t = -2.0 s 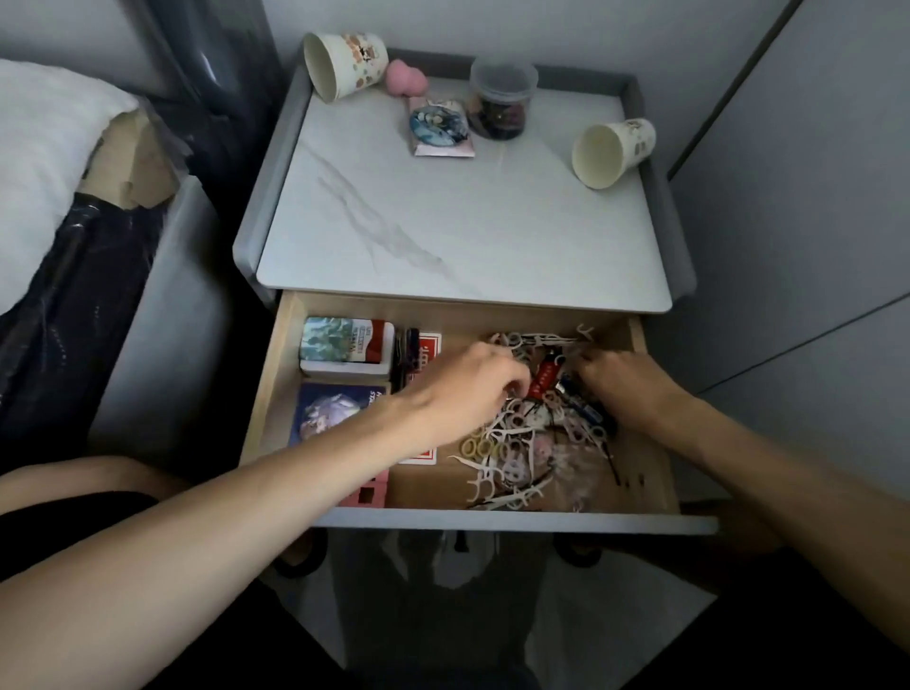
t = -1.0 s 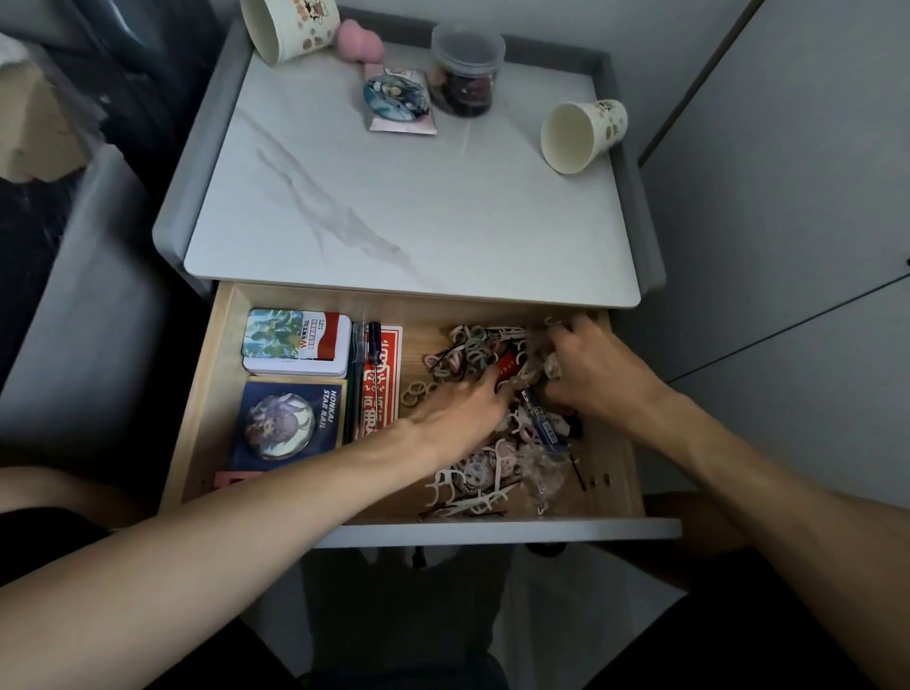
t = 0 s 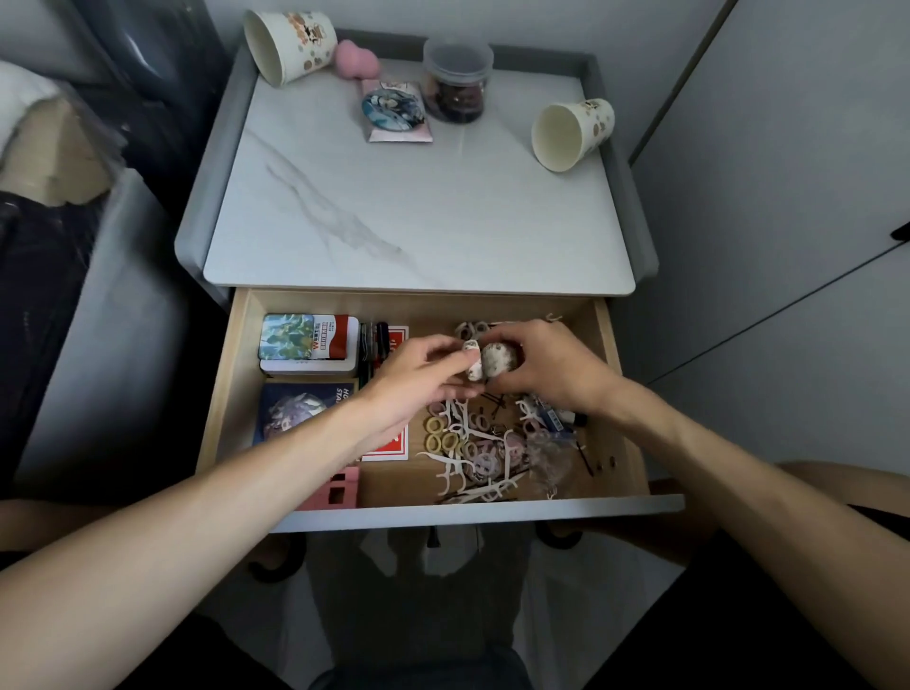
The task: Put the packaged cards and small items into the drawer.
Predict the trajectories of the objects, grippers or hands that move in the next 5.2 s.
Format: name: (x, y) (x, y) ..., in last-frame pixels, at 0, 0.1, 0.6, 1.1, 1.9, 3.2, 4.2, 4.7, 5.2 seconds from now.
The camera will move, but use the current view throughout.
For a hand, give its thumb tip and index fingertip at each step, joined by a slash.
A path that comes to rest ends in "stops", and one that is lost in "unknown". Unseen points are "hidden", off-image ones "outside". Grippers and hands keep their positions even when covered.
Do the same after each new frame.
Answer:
round white patterned trinket: (491, 360) (489, 363) (467, 352) (457, 361) (432, 319) (256, 345) (271, 355) (310, 377) (309, 487)
small pink cartoon trinket: (486, 458) (486, 458) (486, 458) (486, 458) (484, 461) (265, 476) (256, 489) stops
left hand: (474, 359)/(478, 356) (477, 362)/(480, 359) (476, 354)/(469, 340) (466, 358)/(466, 349) (444, 319)/(445, 310) (272, 373)/(269, 334) (284, 385)/(286, 339) (311, 389)/(329, 314) (270, 345)/(264, 335)
right hand: (491, 385)/(477, 344) (481, 388)/(471, 346) (460, 390)/(469, 330) (451, 391)/(454, 339) (480, 464)/(455, 441) (260, 468)/(262, 440) (253, 475)/(260, 452) (300, 362)/(301, 360) (295, 486)/(303, 464)

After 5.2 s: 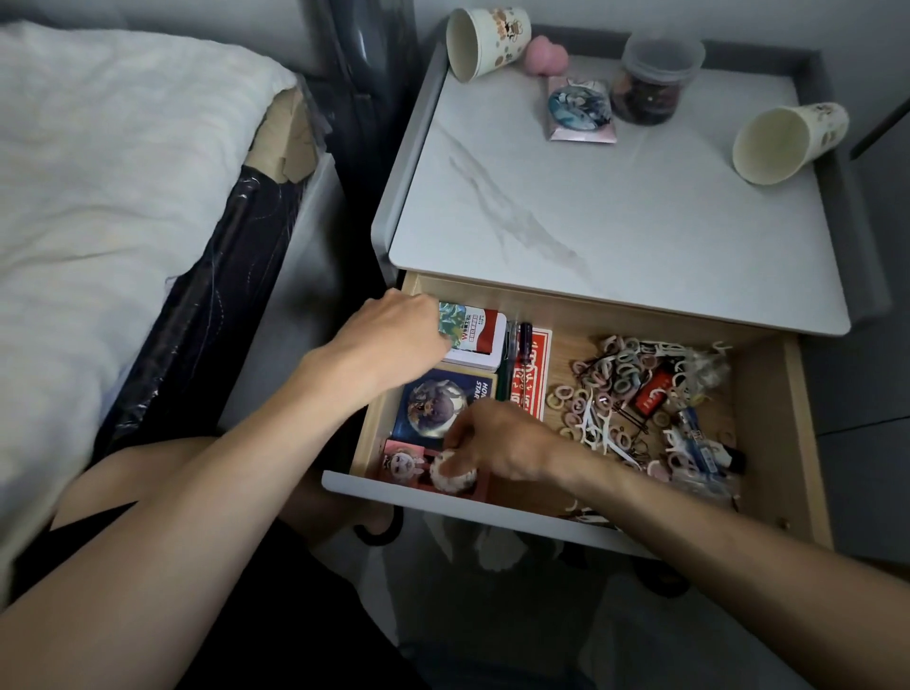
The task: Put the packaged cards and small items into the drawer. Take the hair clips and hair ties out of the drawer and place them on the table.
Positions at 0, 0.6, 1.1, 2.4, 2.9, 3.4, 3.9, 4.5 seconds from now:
red lighter with floss picks and hairpins: (653, 393) (653, 393) hidden hidden hidden hidden (697, 386) (668, 238)
small bunch of hair ties and floss picks: hidden hidden hidden hidden hidden (619, 435) (624, 440) (562, 238)
left hand: (441, 333)/(431, 321) (442, 325)/(432, 309) (534, 350)/(535, 341) (590, 438)/(618, 423) (578, 465)/(630, 416) (602, 455)/(629, 435) (619, 449)/(624, 433) (563, 240)/(557, 235)
right hand: (439, 470)/(443, 449) (442, 468)/(433, 450) (596, 381)/(586, 355) (653, 387)/(630, 359) (653, 392)/(634, 359) (655, 374)/(657, 360) (686, 364)/(693, 359) (680, 183)/(675, 214)

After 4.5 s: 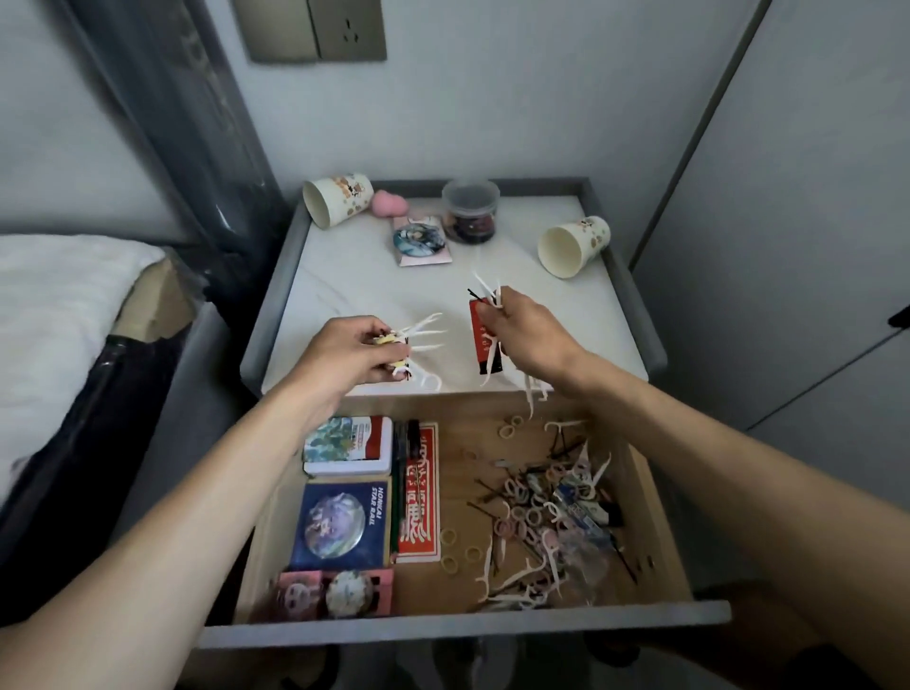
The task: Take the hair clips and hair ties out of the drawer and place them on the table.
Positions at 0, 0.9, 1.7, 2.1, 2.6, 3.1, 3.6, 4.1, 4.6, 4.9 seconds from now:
red lighter with floss picks and hairpins: (485, 336) (440, 318) stops
small bunch of hair ties and floss picks: (402, 350) (369, 302) (354, 309) stops
left hand: (404, 352)/(398, 349) (373, 312)/(352, 279) (500, 538)/(498, 431) (502, 522)/(518, 442) (444, 558)/(505, 471) (479, 537)/(510, 472) (457, 508)/(454, 501) (510, 577)/(521, 478) (501, 537)/(518, 518) (499, 536)/(517, 529)
right hand: (478, 296)/(486, 317) (466, 289)/(469, 275) (547, 518)/(539, 437) (549, 527)/(538, 450) (558, 579)/(515, 459) (542, 550)/(524, 455) (526, 574)/(504, 463) (536, 540)/(521, 458) (536, 487)/(524, 460) (543, 481)/(523, 461)

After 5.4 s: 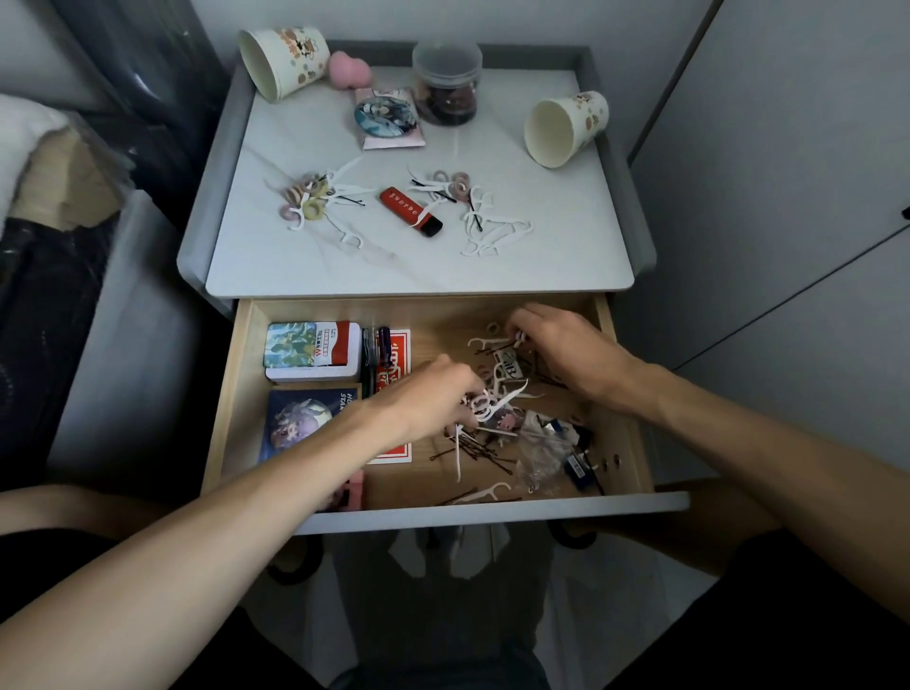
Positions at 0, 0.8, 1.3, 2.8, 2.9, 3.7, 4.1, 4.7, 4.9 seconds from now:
large bunch of pastel hair ties and clips: (488, 403) (406, 235) (321, 190) (327, 177) (327, 178) (296, 188) stops
bunch of brownish hair ties and hairpins: (516, 339) (532, 189) (481, 165) (516, 178) stops
bunch of black hairpins and floss picks: hidden hidden hidden hidden hidden (485, 445) (491, 439) (500, 431) (503, 428)
clear plastic wrapper and blue tube bundle: (550, 448) (550, 448) (550, 448) (550, 448) (550, 448) (550, 448) (519, 446) (513, 433) (530, 414)
left hand: (475, 420)/(481, 386) (427, 231)/(431, 219) (335, 181)/(334, 183) (311, 205)/(320, 191) (314, 210)/(318, 192) (473, 479)/(487, 373) (453, 459)/(496, 375) (484, 461)/(494, 394) (489, 480)/(498, 401)
right hand: (543, 346)/(511, 327) (521, 184)/(520, 177) (476, 168)/(475, 160) (491, 308)/(477, 306) (485, 315)/(473, 315) (540, 460)/(510, 352) (544, 448)/(504, 364) (511, 463)/(505, 362) (534, 439)/(504, 368)

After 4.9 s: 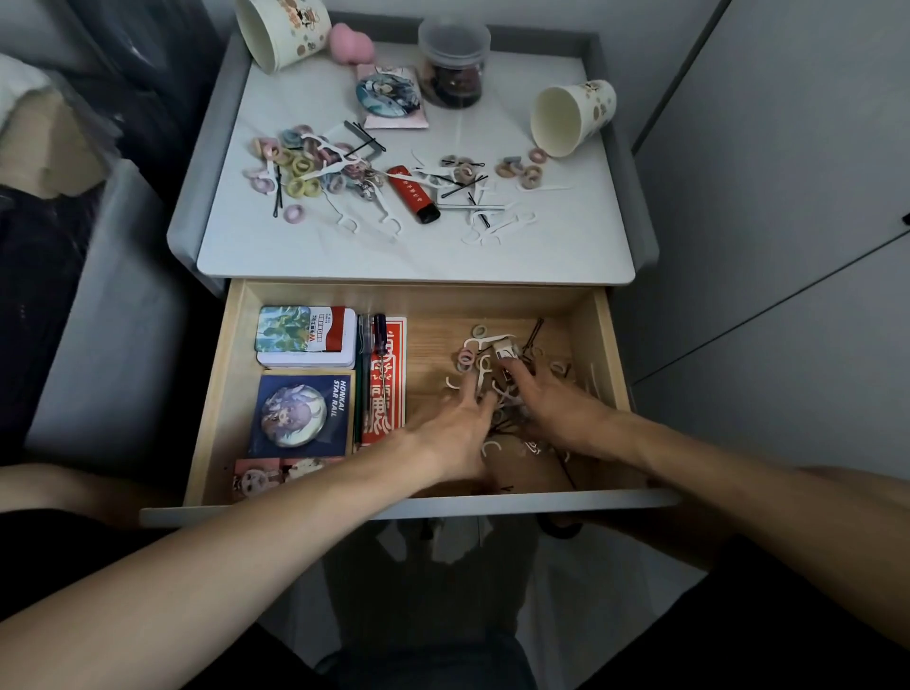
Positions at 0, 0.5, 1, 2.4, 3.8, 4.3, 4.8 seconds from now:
bunch of black hairpins and floss picks: (498, 418) (505, 415) (504, 410) (353, 166) (359, 175) stops
clear plastic wrapper and blue tube bundle: (525, 405) (527, 375) (534, 362) (508, 153) (492, 164) stops
left hand: (483, 470)/(493, 391) (479, 452)/(496, 391) (478, 420)/(487, 423) (366, 172)/(362, 166) (347, 287)/(352, 302) (370, 339)/(387, 325) (378, 350)/(402, 323)
right hand: (528, 431)/(500, 358) (529, 403)/(507, 348) (527, 395)/(516, 341) (474, 170)/(475, 115) (392, 378)/(372, 368) (395, 375)/(378, 368) (475, 354)/(446, 348)

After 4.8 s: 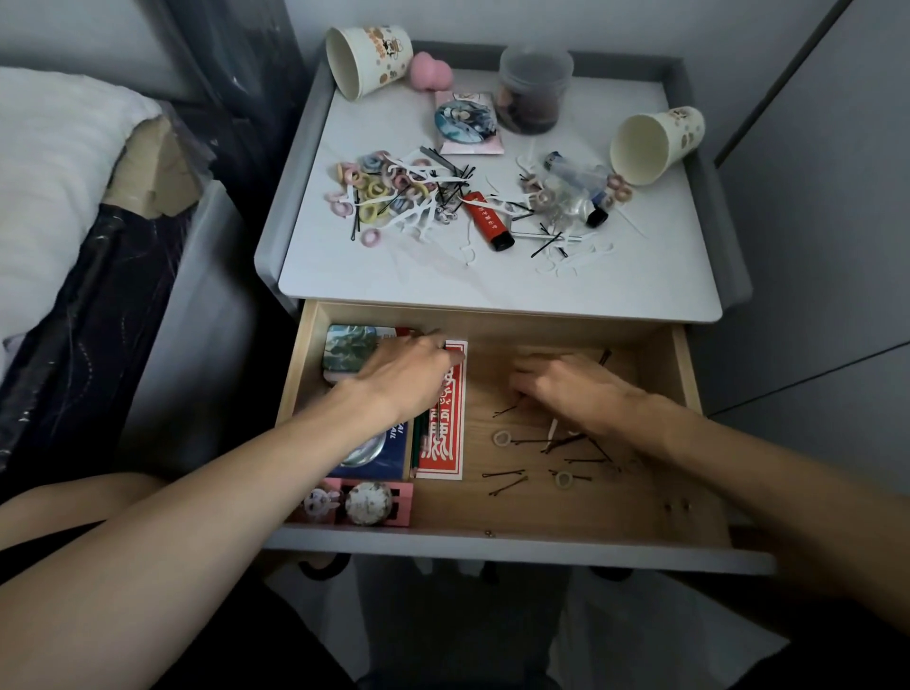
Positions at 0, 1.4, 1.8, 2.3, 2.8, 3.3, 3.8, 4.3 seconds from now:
white eraser with floss pick and hairpins: (582, 407) (582, 407) (582, 407) (582, 407) (569, 429) (572, 420) (626, 390) (655, 388)
white floss pick with hairpin: (552, 431) (552, 431) (552, 431) (552, 431) (552, 431) (552, 431) (552, 431) (570, 481)
left hand: (441, 375)/(466, 349) (540, 448)/(545, 366) (524, 489)/(552, 384) (514, 472)/(554, 369) (519, 444)/(527, 390) (510, 430)/(521, 422) (536, 432)/(528, 435) (550, 460)/(553, 423)
right hand: (539, 385)/(509, 376) (606, 467)/(608, 406) (642, 443)/(634, 426) (553, 490)/(550, 388) (559, 418)/(551, 405) (568, 411)/(565, 402) (595, 397)/(604, 397) (609, 391)/(620, 388)

